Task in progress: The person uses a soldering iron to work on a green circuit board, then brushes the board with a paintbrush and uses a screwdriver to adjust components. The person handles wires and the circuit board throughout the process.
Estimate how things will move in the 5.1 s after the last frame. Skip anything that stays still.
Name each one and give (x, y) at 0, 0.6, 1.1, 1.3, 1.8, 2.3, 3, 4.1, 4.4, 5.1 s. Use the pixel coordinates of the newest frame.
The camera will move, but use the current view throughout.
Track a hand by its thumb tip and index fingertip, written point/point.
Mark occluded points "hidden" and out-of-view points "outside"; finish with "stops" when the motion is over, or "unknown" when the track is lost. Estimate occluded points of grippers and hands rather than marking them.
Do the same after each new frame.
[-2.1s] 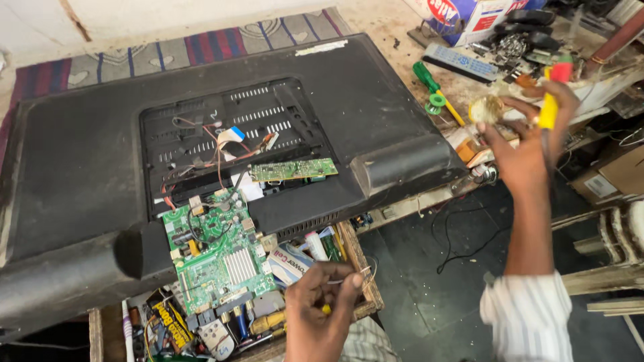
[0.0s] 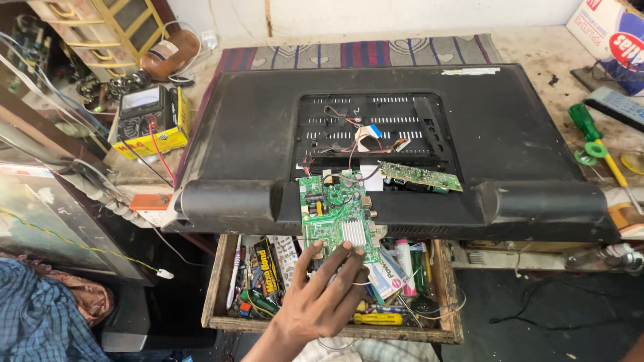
yellow and red soldering iron: hidden (507, 164) (489, 134) (448, 128) (379, 141) (411, 72) (395, 69) (365, 76) (380, 72) (414, 80)
large green circuit board: (337, 216) (320, 132) (324, 125) (323, 132) (321, 133) (329, 133) (317, 151) (305, 166) (321, 151) (340, 127)
thin white wire: (360, 284) (310, 75) (330, 114) (330, 149) (326, 161) (334, 178) (329, 190) (326, 206) (342, 207) (352, 186)
left hand: (358, 280)/(353, 282) (305, 107)/(295, 104) (318, 128)/(309, 121) (317, 146)/(307, 138) (303, 145)/(299, 136) (282, 130)/(285, 133) (257, 161)/(255, 160) (294, 199)/(287, 193) (318, 163)/(313, 158) (336, 127)/(329, 121)

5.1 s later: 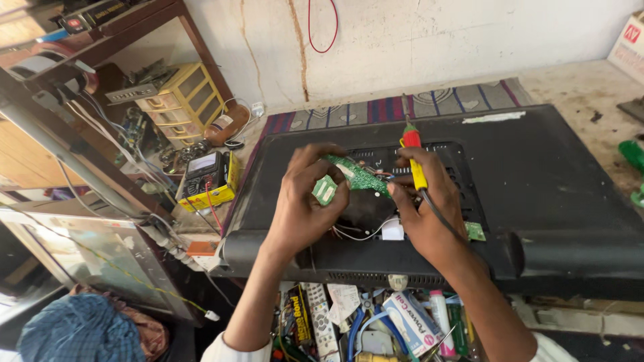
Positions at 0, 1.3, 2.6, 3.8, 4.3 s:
large green circuit board: (354, 183) (338, 194) stops
left hand: (342, 187)/(336, 182) (333, 205)/(332, 205) stops

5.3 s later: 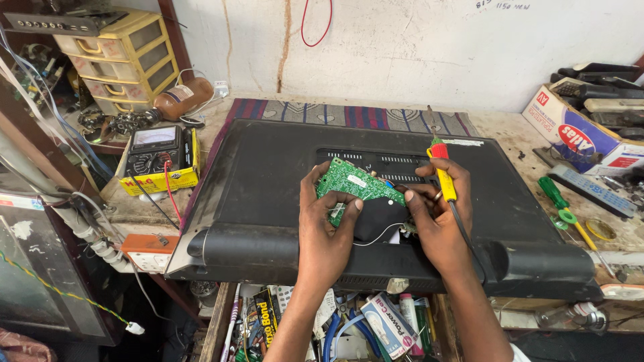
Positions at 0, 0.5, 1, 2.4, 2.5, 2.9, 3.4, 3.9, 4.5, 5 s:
right hand: (409, 195)/(433, 162) (410, 195)/(434, 163) (411, 195)/(434, 163) (407, 192)/(429, 159) (407, 191)/(429, 158) (406, 191)/(427, 158) (411, 195)/(433, 162) (402, 190)/(427, 155) (401, 193)/(427, 162) (385, 193)/(421, 158)

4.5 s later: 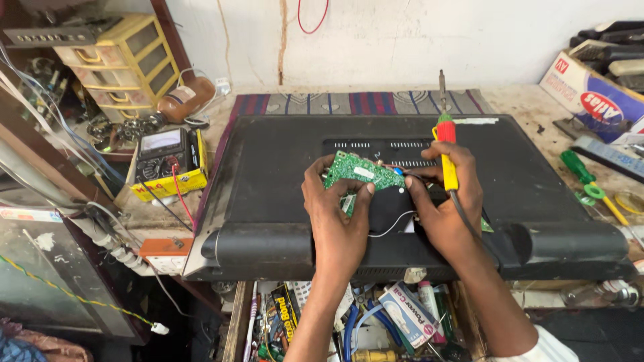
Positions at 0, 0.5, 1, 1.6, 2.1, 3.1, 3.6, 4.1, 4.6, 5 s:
yellow and red soldering iron: (446, 134) (444, 130) (449, 136) (432, 151) (433, 155) (450, 133) (451, 135) (448, 136) (446, 136) (477, 137)
large green circuit board: (364, 181) (370, 183) (370, 180) (373, 181) (375, 180) (379, 177) (387, 180) stops
thin white wire: (388, 230) (388, 233) (392, 230) (395, 238) (397, 239) (401, 235) stops
left hand: (371, 189)/(362, 188) (375, 196)/(367, 196) (375, 195)/(368, 193) (387, 204)/(378, 201) (392, 211)/(387, 199) (383, 193)/(379, 188) (386, 194)/(383, 193) (389, 199)/(386, 196) (395, 204)/(391, 202) (390, 199)/(387, 200)
right hand: (411, 180)/(436, 145) (394, 181)/(430, 141) (405, 186)/(439, 148) (402, 200)/(425, 169) (403, 205)/(425, 173) (405, 183)/(438, 143) (409, 185)/(439, 146) (406, 187)/(435, 149) (402, 189)/(434, 149) (440, 180)/(462, 152)

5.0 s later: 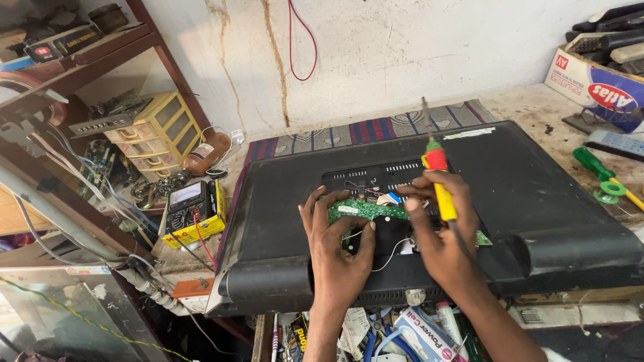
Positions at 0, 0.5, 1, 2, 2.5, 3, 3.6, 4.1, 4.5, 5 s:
yellow and red soldering iron: (436, 162) (494, 215) (472, 237) (442, 229) (437, 230) (433, 235) (437, 233) (429, 240) (422, 245) (436, 241)
large green circuit board: (364, 212) (361, 213) (356, 213) (350, 214) stops
thin white wire: (387, 261) (383, 263) (380, 262) (373, 264) stops
left hand: (370, 227)/(367, 228) (362, 225)/(360, 224) (357, 225)/(354, 224) (352, 225)/(349, 225) stops
right hand: (411, 205)/(425, 177) (518, 247)/(518, 213) (489, 247)/(492, 231) (457, 233)/(459, 216) (451, 233)/(453, 222) (443, 238)/(448, 227) (450, 237)/(452, 226) (435, 245)/(442, 233) (429, 251)/(435, 235) (444, 248)/(450, 237)

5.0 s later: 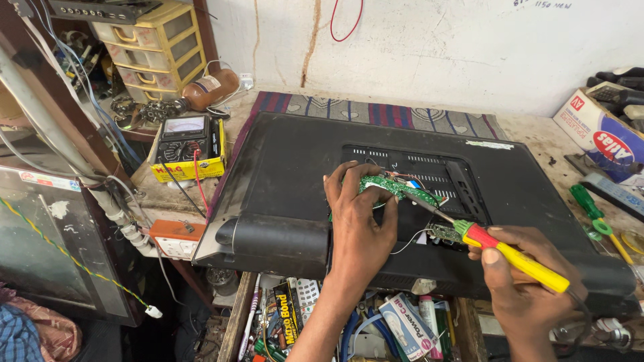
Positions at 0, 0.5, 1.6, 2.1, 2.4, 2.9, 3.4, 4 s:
yellow and red soldering iron: (480, 237) (476, 236) (474, 238) (482, 238) (477, 237) (499, 238) (528, 248) outside
thin white wire: (408, 245) (406, 245) (407, 245) (408, 245) (408, 245) (409, 244) (411, 245) (393, 254)
left hand: (392, 201)/(390, 201) (392, 202)/(390, 202) (393, 202)/(391, 201) (393, 202)/(391, 202) (393, 202)/(391, 201) (393, 201)/(391, 201) (393, 201)/(392, 201) (368, 180)/(355, 158)
right hand: (490, 246)/(496, 236) (486, 246)/(491, 235) (483, 246)/(489, 233) (492, 246)/(496, 238) (487, 245)/(491, 237) (511, 245)/(515, 234) (543, 256)/(545, 250) outside

